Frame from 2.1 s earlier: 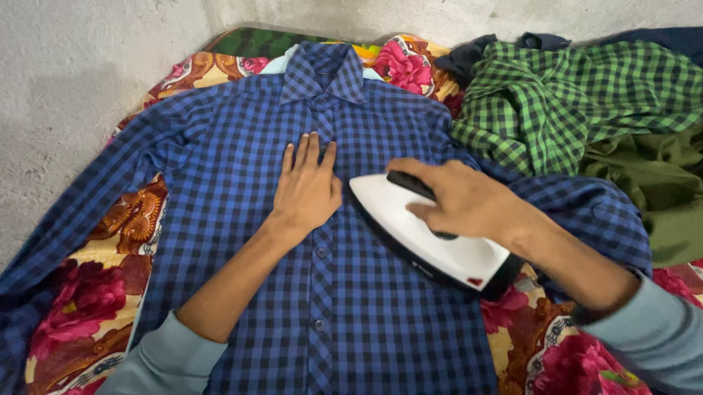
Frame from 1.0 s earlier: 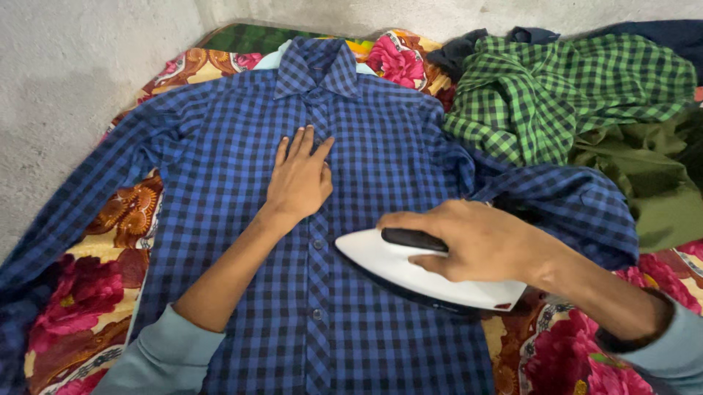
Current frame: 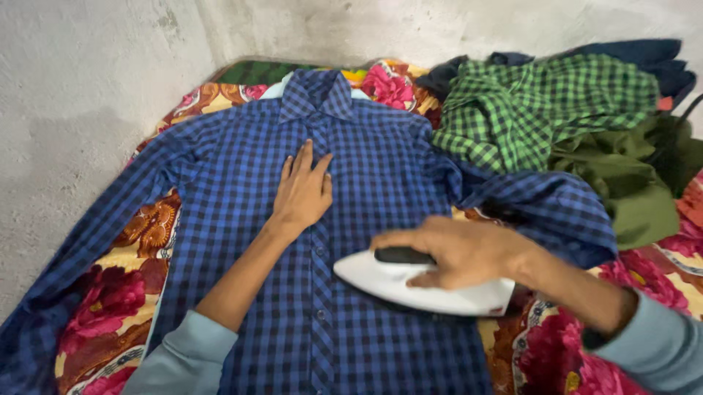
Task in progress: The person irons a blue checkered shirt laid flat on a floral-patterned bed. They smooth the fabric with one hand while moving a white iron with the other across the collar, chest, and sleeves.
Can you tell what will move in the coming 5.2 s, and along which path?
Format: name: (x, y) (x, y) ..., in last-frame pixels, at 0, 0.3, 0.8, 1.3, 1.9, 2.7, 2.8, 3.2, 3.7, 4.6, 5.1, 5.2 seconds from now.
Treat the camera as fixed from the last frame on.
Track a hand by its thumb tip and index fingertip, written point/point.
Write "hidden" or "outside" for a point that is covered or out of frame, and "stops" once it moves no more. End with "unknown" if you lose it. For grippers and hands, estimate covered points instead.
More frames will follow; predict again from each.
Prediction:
white and black clothes iron: (426, 283) (458, 350) (465, 324) (395, 192) (392, 174) (421, 180) (413, 166) (401, 143) (412, 167) (415, 173) (389, 188) (384, 182)
left hand: (329, 180)/(327, 156) (359, 242)/(352, 204) (327, 302)/(339, 264) (311, 191)/(304, 160) (310, 188)/(307, 156) (311, 188)/(310, 159) (312, 188)/(311, 159) (313, 187)/(312, 158) (313, 191)/(311, 161) stops
right hand: (414, 288)/(371, 245) (452, 361)/(396, 312) (441, 307)/(414, 253) (377, 168)/(369, 125) (371, 150)/(358, 116) (405, 155)/(401, 117) (399, 139)/(393, 103) (387, 112)/(377, 82) (397, 134)/(387, 106) (393, 149)/(379, 116) (361, 162)/(352, 130) (360, 156)/(352, 125)

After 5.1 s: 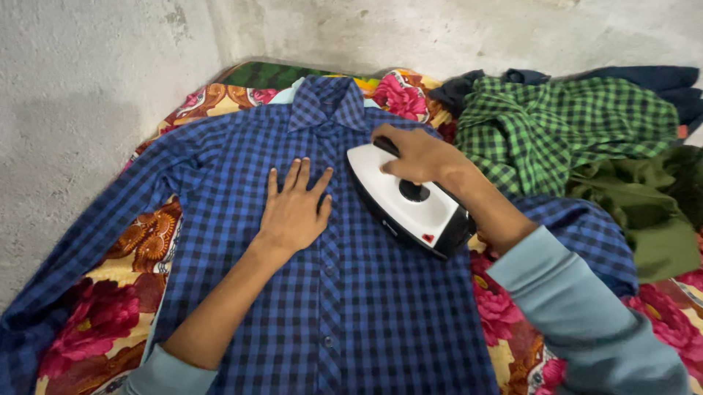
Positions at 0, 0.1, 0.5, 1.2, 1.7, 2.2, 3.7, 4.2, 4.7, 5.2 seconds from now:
white and black clothes iron: (408, 196) (403, 190) (392, 178) (397, 195) (399, 186) (404, 177) (405, 219) (416, 239) (435, 271) (441, 281)
left hand: (328, 198)/(327, 167) (328, 199)/(328, 167) (328, 200)/(327, 169) (327, 199)/(325, 168) (328, 201)/(323, 170) (328, 199)/(323, 169) (325, 205)/(323, 173) (342, 227)/(343, 196) (361, 290)/(357, 244) (330, 223)/(325, 183)
right hand: (382, 169)/(373, 136) (380, 163)/(372, 130) (372, 153)/(362, 121) (374, 170)/(366, 137) (375, 162)/(364, 131) (378, 161)/(359, 130) (392, 192)/(376, 156) (399, 217)/(381, 179) (417, 249)/(398, 206) (422, 259)/(403, 213)

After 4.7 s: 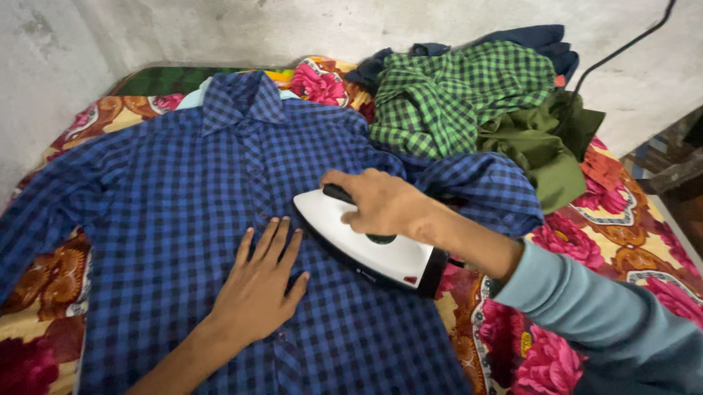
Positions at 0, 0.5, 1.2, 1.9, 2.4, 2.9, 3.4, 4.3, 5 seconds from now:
white and black clothes iron: (370, 239) (377, 247) (341, 163) (385, 241) (332, 151) (360, 196) (352, 188) (372, 201) (338, 167)
left hand: (305, 274)/(294, 231) (263, 216)/(250, 177) (271, 190)/(261, 159) (270, 202)/(272, 171) (273, 207)/(265, 167) (268, 209)/(258, 173) (275, 207)/(262, 172) (275, 204)/(263, 174) (283, 207)/(267, 177)
right hand: (350, 223)/(324, 185) (356, 230)/(330, 191) (324, 144)/(310, 108) (372, 215)/(344, 184) (310, 142)/(291, 116) (334, 196)/(313, 171) (324, 170)/(325, 141) (342, 177)/(322, 153) (313, 139)/(304, 120)

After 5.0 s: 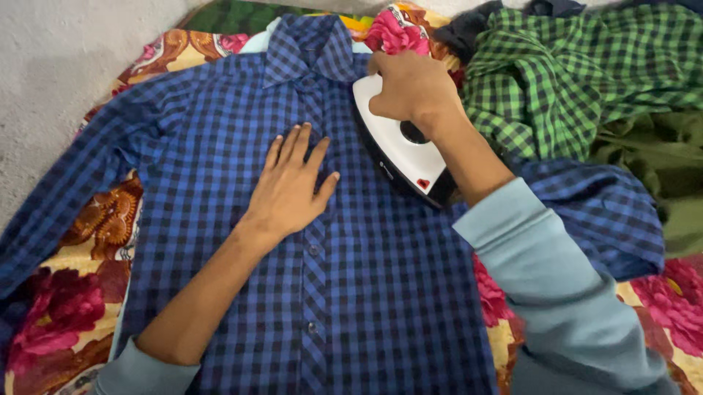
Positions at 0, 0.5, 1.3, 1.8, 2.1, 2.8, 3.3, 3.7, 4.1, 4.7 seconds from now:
white and black clothes iron: (405, 138) (413, 175) (379, 133) (384, 151) (409, 237) (420, 269) (427, 312) (423, 298) (458, 391) (404, 167)
left hand: (335, 176)/(322, 137) (327, 171)/(321, 132) (330, 170)/(319, 125) (325, 171)/(317, 128) (322, 170)/(318, 132) (309, 164)/(305, 127) (304, 311)/(283, 251) outside outside unknown
right hand: (384, 99)/(377, 73) (388, 134)/(378, 108) (352, 86)/(349, 64) (353, 113)/(346, 85) (374, 200)/(354, 166) (387, 250)/(356, 214) (385, 284)/(356, 229) (381, 283)/(354, 242) (417, 381)/(378, 325) (368, 147)/(356, 110)

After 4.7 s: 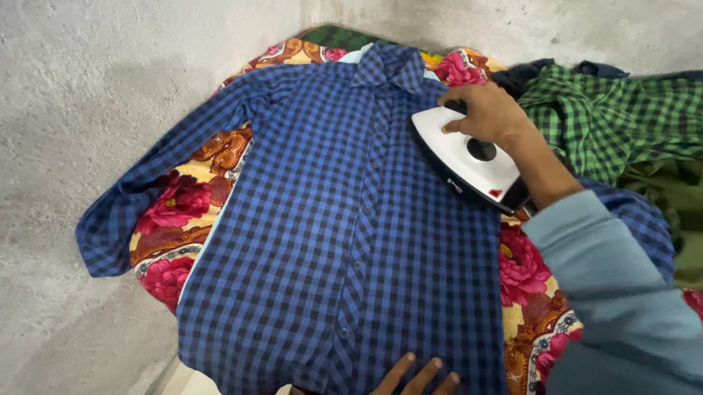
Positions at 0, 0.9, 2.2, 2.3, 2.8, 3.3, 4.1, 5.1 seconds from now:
white and black clothes iron: (470, 157) (482, 215) (462, 344) (465, 370) (468, 334) (398, 253) (328, 105) (309, 92)
right hand: (445, 135)/(441, 106) (450, 209)/(451, 172) (457, 355)/(417, 308) (460, 393)/(413, 343) (451, 345)/(414, 294) (378, 255)/(350, 206) (298, 84)/(299, 48) (309, 77)/(273, 23)

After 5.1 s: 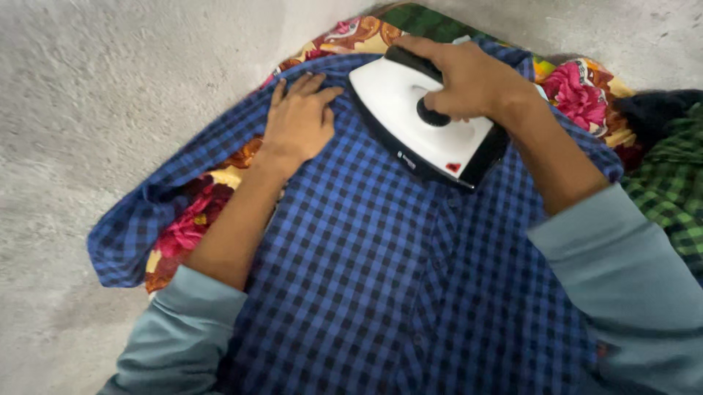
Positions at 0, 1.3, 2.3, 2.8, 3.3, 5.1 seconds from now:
white and black clothes iron: (425, 117) (413, 169) (405, 190) (401, 200) (399, 211) (382, 259)
left hand: (327, 109)/(338, 89) (322, 94)/(331, 73) (323, 97)/(330, 75) (324, 98)/(332, 76) (327, 98)/(335, 76) (297, 132)/(301, 104)
right hand: (431, 100)/(400, 32) (418, 162)/(371, 101) (414, 185)/(360, 124) (418, 195)/(360, 137) (412, 210)/(353, 151) (405, 257)/(333, 202)

